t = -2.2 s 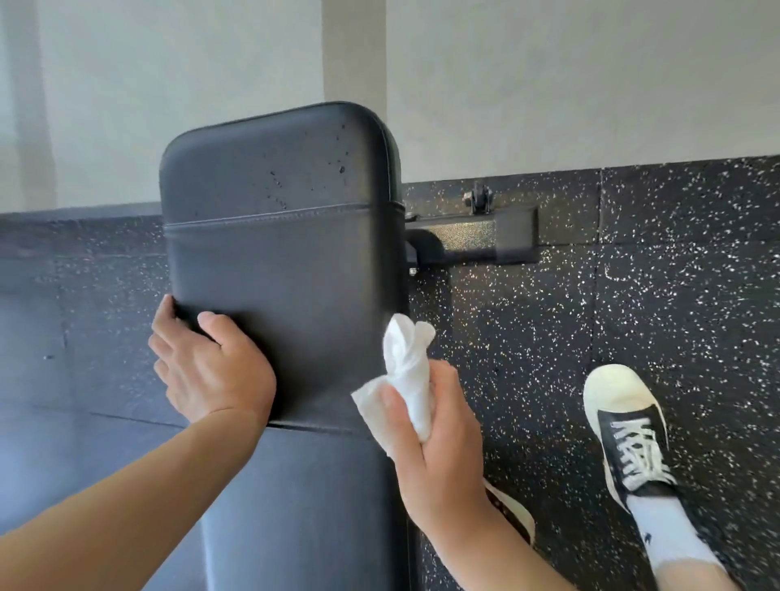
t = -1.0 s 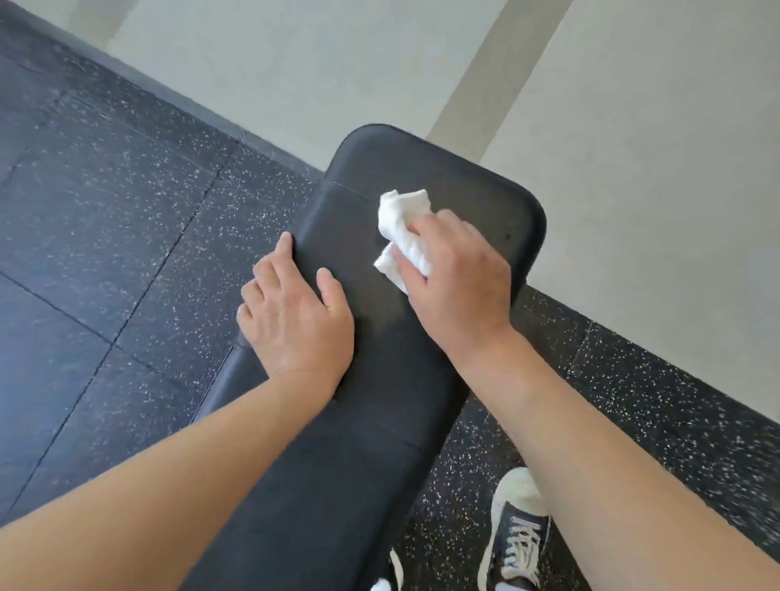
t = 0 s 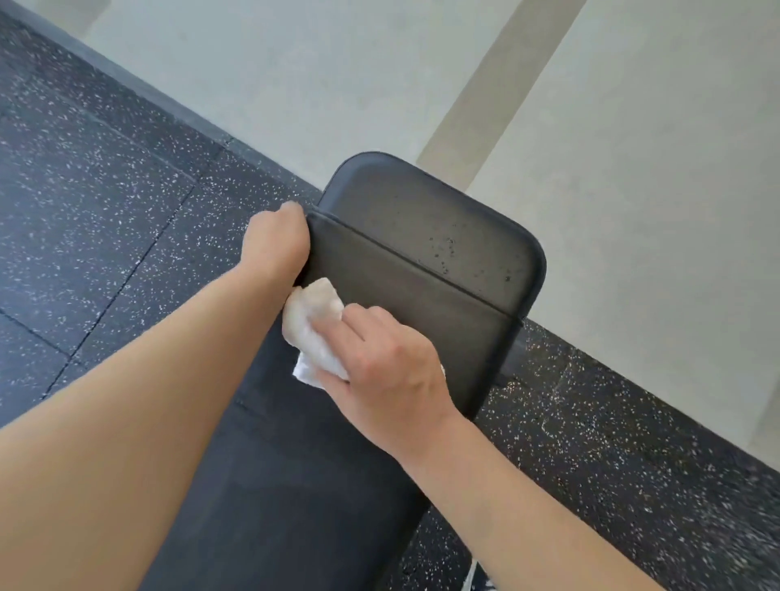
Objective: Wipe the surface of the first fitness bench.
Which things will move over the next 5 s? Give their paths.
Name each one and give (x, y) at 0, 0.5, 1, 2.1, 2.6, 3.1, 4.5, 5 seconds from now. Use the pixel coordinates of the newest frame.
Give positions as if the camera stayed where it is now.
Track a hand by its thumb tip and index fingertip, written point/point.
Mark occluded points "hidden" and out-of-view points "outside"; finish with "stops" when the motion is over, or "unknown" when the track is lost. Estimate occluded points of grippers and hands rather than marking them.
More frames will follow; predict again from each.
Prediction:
crumpled white wipe: (316, 330) (495, 227) (466, 175) (285, 138) (459, 217) (292, 137) (322, 159) (444, 164)
left hand: (288, 210)/(295, 230) (282, 209)/(303, 244) (282, 212)/(297, 248) (283, 217)/(299, 247) (281, 215)/(303, 246) (283, 213)/(294, 244) stops
right hand: (329, 343)/(341, 340) (490, 229)/(507, 241) (463, 180)/(477, 189) (299, 152)/(294, 145) (465, 213)/(473, 212) (304, 145)/(310, 141) (307, 153)/(337, 172) (435, 158)/(454, 182)

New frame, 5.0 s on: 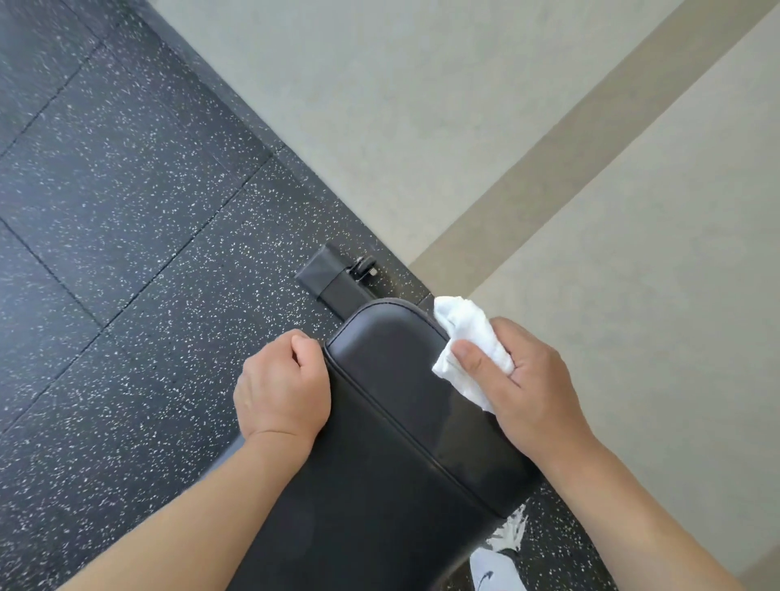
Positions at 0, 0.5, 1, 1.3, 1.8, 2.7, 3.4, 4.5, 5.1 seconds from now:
crumpled white wipe: (469, 345) (484, 352) (444, 317) (531, 404) (452, 325) (536, 408) (480, 449) (354, 416) (344, 421)
left hand: (294, 343)/(301, 369) (295, 347)/(291, 376) (294, 347)/(293, 380) (294, 346)/(297, 379) (295, 346)/(296, 379) (298, 346)/(293, 373) (296, 342)/(296, 375) (176, 488)/(191, 515) (156, 508)/(182, 521)
right hand: (460, 340)/(475, 364) (477, 347)/(477, 361) (434, 313)/(438, 328) (524, 399)/(523, 408) (445, 323)/(446, 333) (525, 400)/(542, 434) (471, 474)/(490, 473) (348, 439)/(370, 416) (350, 436)/(359, 416)

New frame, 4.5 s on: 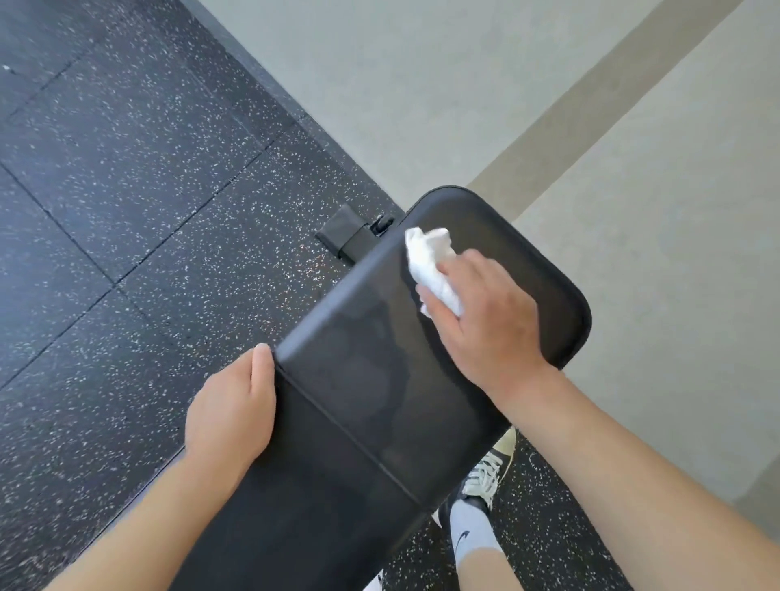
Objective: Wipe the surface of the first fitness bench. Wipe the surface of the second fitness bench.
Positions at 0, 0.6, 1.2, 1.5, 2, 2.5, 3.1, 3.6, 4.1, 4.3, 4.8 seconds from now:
crumpled white wipe: (431, 268) (416, 283) (415, 321) (311, 367) (515, 335) hidden hidden hidden hidden hidden hidden
left hand: (255, 351)/(261, 387) (233, 373)/(249, 398) (233, 372)/(253, 391) (232, 376)/(245, 406) (269, 435)/(225, 382) unknown
right hand: (428, 285)/(442, 273) (422, 295)/(431, 277) (436, 325)/(432, 309) (339, 385)/(338, 371) (516, 354)/(528, 332) unknown

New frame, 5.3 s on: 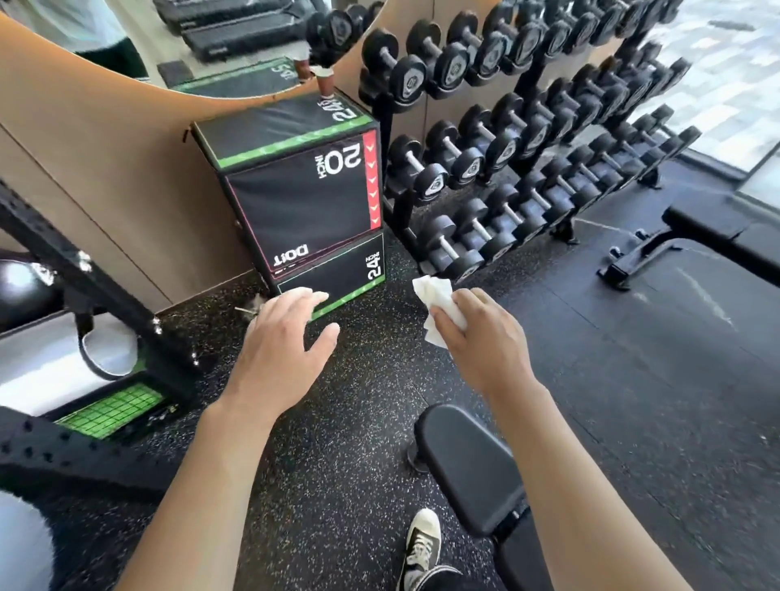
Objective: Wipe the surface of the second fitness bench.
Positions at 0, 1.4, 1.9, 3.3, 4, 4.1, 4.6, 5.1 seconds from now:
crumpled white wipe: (438, 306) (485, 136) (489, 123) outside outside outside outside outside
left hand: (331, 324)/(324, 296) (417, 117)/(425, 104) (420, 110)/(428, 101) (718, 101)/(730, 94) outside outside outside outside
right hand: (438, 307)/(455, 322) (484, 133)/(489, 150) (488, 120)/(492, 133) outside outside outside outside outside

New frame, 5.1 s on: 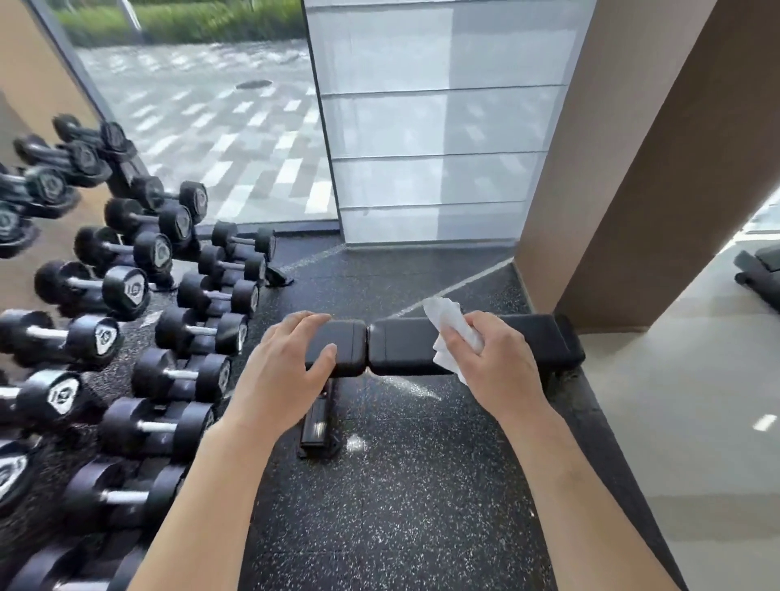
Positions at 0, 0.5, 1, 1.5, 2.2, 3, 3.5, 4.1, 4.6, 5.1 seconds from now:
crumpled white wipe: (450, 331) (384, 272) (305, 211) (309, 197) (318, 240) (298, 318) (288, 355) (289, 352) (291, 338) (337, 314)
left hand: (330, 345)/(326, 313) (286, 282)/(282, 260) (229, 226)/(228, 211) (245, 211)/(244, 199) (267, 256)/(266, 248) (292, 340)/(290, 333) (295, 363)/(292, 357) (297, 358)/(292, 353) (295, 347)/(293, 345) (300, 330)/(299, 329)
right hand: (449, 325)/(459, 342) (381, 267)/(393, 280) (301, 207)/(311, 218) (308, 195)/(317, 203) (316, 242)/(317, 238) (300, 321)/(303, 320) (293, 358)/(295, 357) (292, 354)/(292, 349) (294, 341)/(298, 338) (335, 316)/(342, 318)

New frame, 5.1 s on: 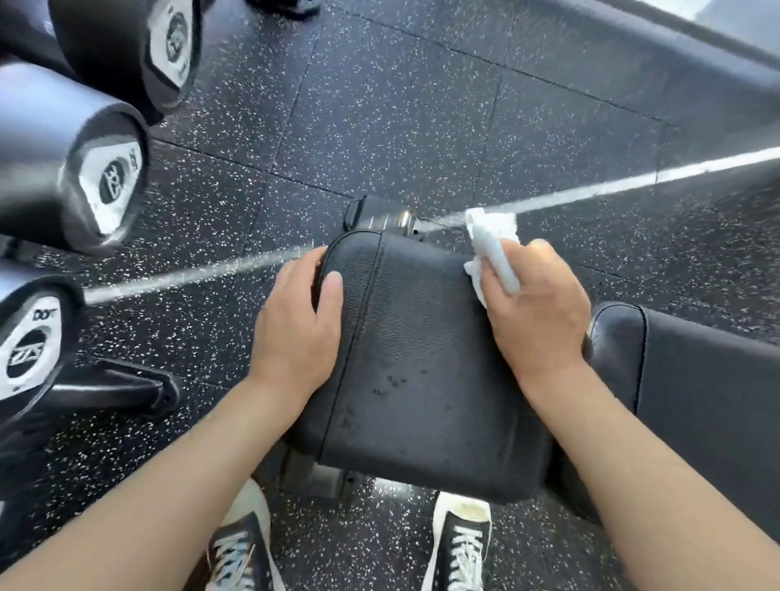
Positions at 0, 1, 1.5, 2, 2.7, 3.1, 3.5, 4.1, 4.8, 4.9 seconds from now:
crumpled white wipe: (491, 249) (351, 424) (337, 433) (340, 386) (303, 423) (551, 349) (499, 455) (542, 291) (543, 264) (545, 307)
left hand: (329, 273)/(324, 249) (308, 274)/(328, 273) (312, 272)/(325, 268) (313, 271)/(327, 251) (334, 285)/(349, 247) (424, 262)/(425, 239) stops
right hand: (483, 256)/(501, 269) (383, 431)/(380, 406) (365, 442)/(360, 414) (338, 400)/(355, 377) (319, 439)/(321, 415) (557, 360)/(557, 340) (500, 473)/(503, 442) (542, 292)/(544, 276) (540, 273)/(549, 270) (538, 316)/(548, 315)

